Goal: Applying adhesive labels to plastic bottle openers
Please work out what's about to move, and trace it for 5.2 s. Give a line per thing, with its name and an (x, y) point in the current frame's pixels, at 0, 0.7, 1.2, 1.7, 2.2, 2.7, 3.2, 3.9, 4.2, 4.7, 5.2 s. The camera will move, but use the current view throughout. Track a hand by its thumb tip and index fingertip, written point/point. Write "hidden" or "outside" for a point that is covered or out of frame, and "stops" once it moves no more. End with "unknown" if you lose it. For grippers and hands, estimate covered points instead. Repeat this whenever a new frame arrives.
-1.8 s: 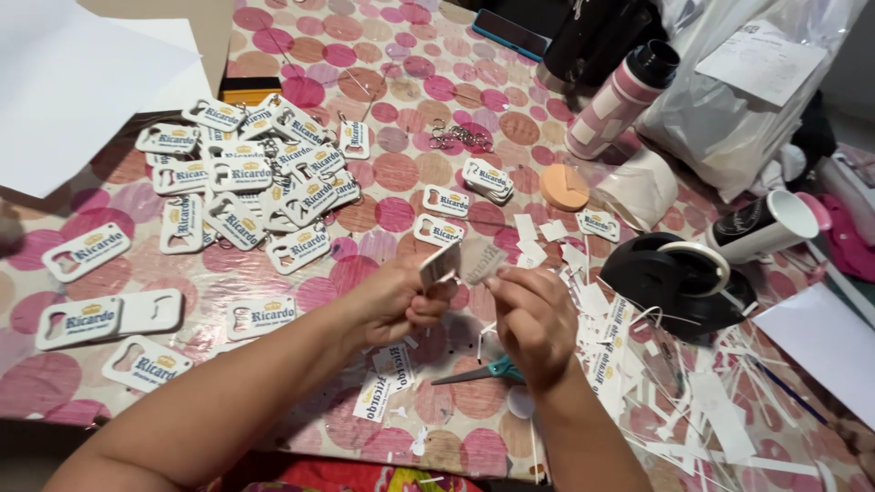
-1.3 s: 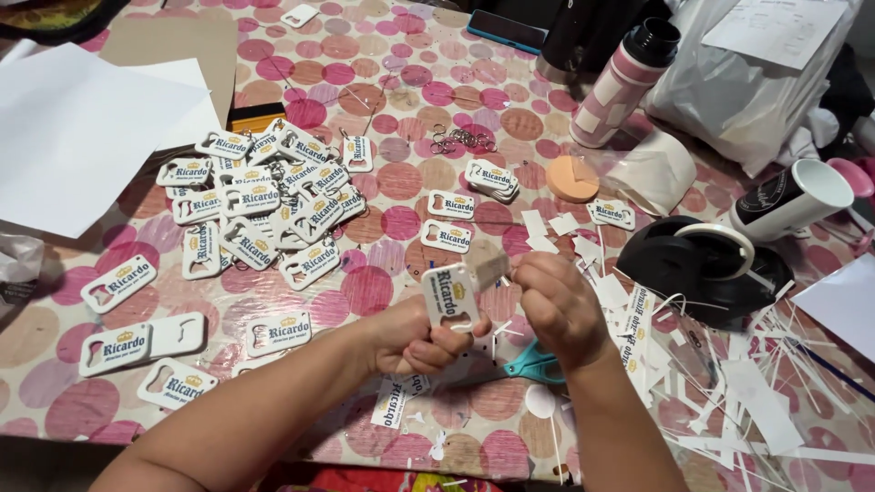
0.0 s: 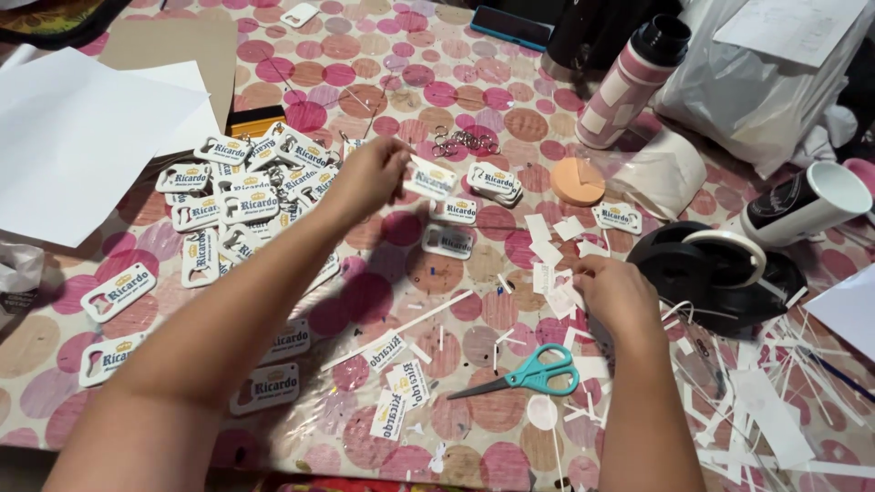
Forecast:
white Ricardo bottle opener: (299, 15) (299, 15) hidden hidden hidden (428, 170) (489, 270) (477, 275) (475, 277) (475, 282) (478, 283)
left hand: (406, 157)/(413, 159) (339, 82)/(337, 76) unknown
right hand: (578, 278)/(573, 277) (583, 263)/(594, 251) (593, 262)/(606, 249) (591, 258)/(601, 249) (589, 258)/(598, 247) (516, 270)/(521, 254) (507, 291)/(527, 246) (481, 299)/(506, 309) (483, 297)/(498, 314) (490, 295)/(500, 314) (495, 298)/(506, 318)

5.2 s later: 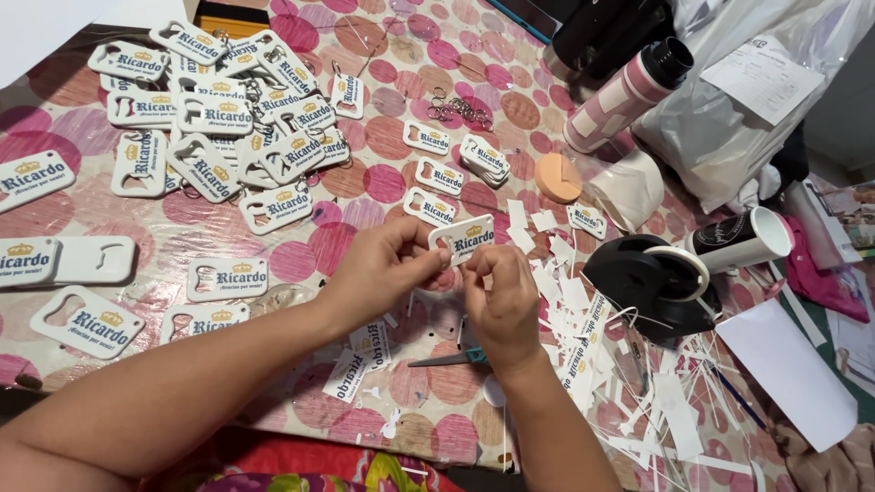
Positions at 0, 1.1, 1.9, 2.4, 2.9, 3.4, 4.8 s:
white Ricardo bottle opener: (462, 239) (421, 269) (424, 296) (429, 328) (425, 92) (388, 87) (411, 83)
pile of white Ricardo bottle openers: (219, 123) (219, 123) (219, 123) (219, 123) (219, 123) (219, 123) (226, 98)
small white label transfer paper: hidden (468, 251) (513, 215) (545, 277) hidden hidden hidden
left hand: (446, 256)/(446, 256) (437, 278)/(448, 296) (440, 317)/(439, 329) (439, 332)/(439, 353) (403, 90)/(404, 85) (368, 76)/(362, 62) (370, 190)/(382, 162)
right hand: (470, 259)/(481, 280) (502, 270)/(472, 257) (533, 239)/(516, 229) (557, 267)/(555, 259) (560, 250)/(571, 249) (564, 251)/(575, 245) (472, 283)/(474, 268)

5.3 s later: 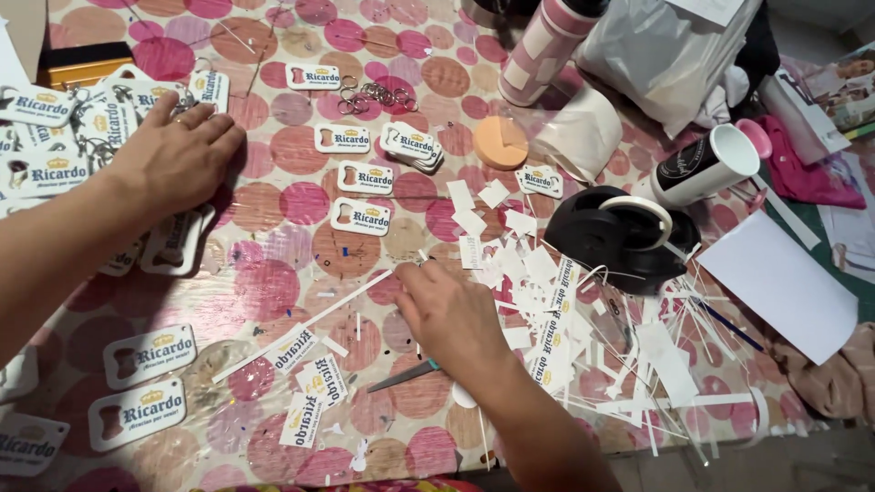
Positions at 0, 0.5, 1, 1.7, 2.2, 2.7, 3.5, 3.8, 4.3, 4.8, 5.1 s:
white Ricardo bottle opener: (540, 180) (540, 180) (535, 178) (440, 282) (424, 306) (417, 292) (414, 289) (414, 289) (519, 294) stops
white Ricardo bottle opener: hidden hidden hidden (418, 300) (401, 321) (397, 311) (395, 310) (393, 308) (397, 306) (401, 309) (407, 305)
pile of white Ricardo bottle openers: (89, 150) (87, 164) (94, 180) stops
left hand: (232, 158)/(249, 124) (265, 253)/(282, 197) (265, 263)/(283, 208) (407, 320)/(406, 262) (403, 320)/(408, 301) (394, 315)/(397, 290) (396, 314)/(396, 288) (394, 311)/(396, 286) (387, 316)/(392, 287) (388, 321)/(393, 290) (394, 324)/(398, 283)
right hand: (397, 294)/(405, 283) (394, 297)/(401, 284) (554, 192)/(544, 173) (439, 305)/(440, 266) (420, 337)/(413, 281) (436, 320)/(425, 272) (433, 320)/(423, 272) (443, 304)/(432, 272) (540, 276)/(527, 282) (525, 276)/(522, 284) (539, 273)/(527, 282)

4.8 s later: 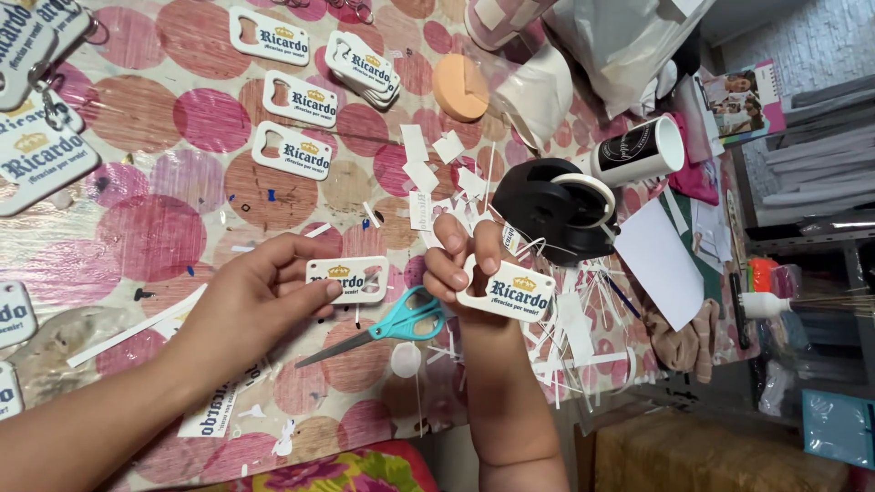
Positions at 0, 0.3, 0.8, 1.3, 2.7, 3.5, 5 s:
white Ricardo bottle opener: (507, 288) (510, 289) (493, 263) (476, 254) (353, 273) (347, 277) (347, 277)
white Ricardo bottle opener: (346, 280) (355, 277) (368, 273) (369, 268) (261, 238) (236, 196) (259, 242)
left hand: (331, 296)/(336, 256) (339, 299)/(344, 249) (348, 301)/(357, 241) (338, 293)/(355, 241) (259, 215)/(264, 189) (243, 196)/(246, 176) (309, 256)/(311, 227)
right hand: (503, 262)/(497, 270) (518, 261)/(500, 267) (470, 239)/(470, 245) (457, 236)/(450, 240) (372, 256)/(361, 245) (365, 29)/(367, 18) (323, 247)/(317, 228)

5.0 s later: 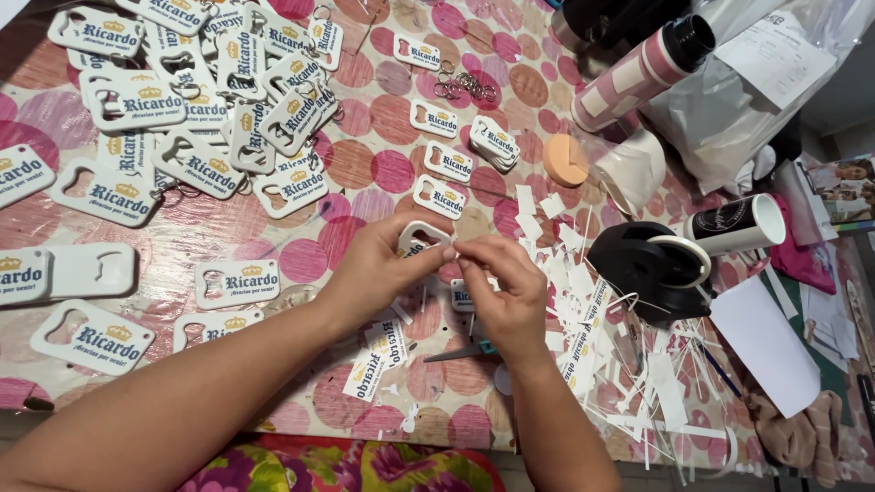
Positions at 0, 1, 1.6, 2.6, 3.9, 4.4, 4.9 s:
white Ricardo bottle opener: (425, 243) (429, 248) (422, 228) (430, 252) (426, 255) (433, 256) (430, 277)
metal key ring with chain: (455, 247) (461, 253) (457, 252) (462, 256) (463, 250) (467, 268) (476, 277)
left hand: (459, 257)/(461, 238) (449, 256)/(452, 257) (441, 249)/(426, 220) (449, 260)/(436, 258) (449, 248)/(432, 249) (451, 272)/(438, 270) (448, 277)/(433, 274)
right hand: (461, 257)/(460, 241) (468, 259)/(471, 259) (471, 254)/(472, 253) (470, 253)/(472, 257) (488, 254)/(470, 258) (468, 275)/(470, 279) (491, 285)/(472, 290)

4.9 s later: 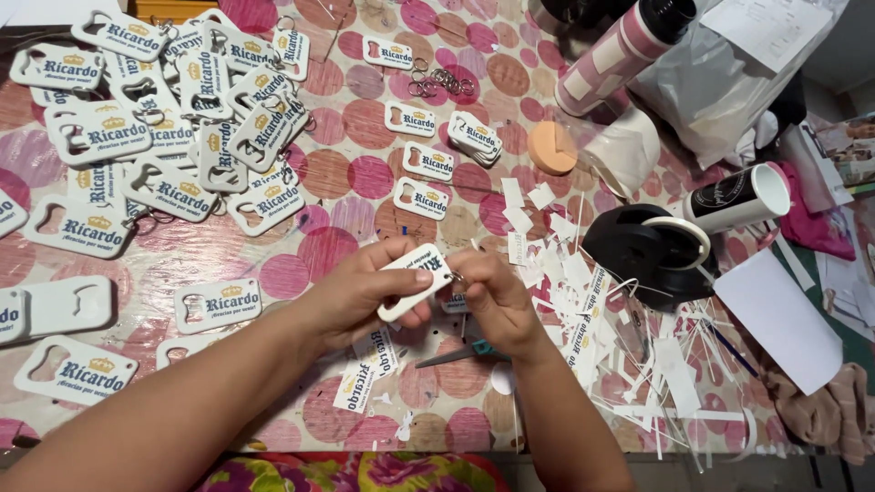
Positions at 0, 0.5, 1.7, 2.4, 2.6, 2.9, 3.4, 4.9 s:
white Ricardo bottle opener: (455, 301) (455, 301) (455, 301) (460, 292) (443, 290) (395, 246) (346, 204) (373, 233)
left hand: (430, 280)/(417, 278) (430, 286)/(415, 284) (165, 54)/(131, 14) (410, 263)/(413, 243) (431, 314)/(444, 253) (409, 265)/(416, 243) (374, 222)/(389, 209) (408, 246)/(411, 235)
right hand: (473, 285)/(456, 292) (478, 296)/(460, 295) (536, 231)/(547, 213) (478, 307)/(481, 283) (466, 306)/(469, 282) (457, 172)/(453, 159) (407, 77)/(412, 76) (430, 256)/(434, 240)

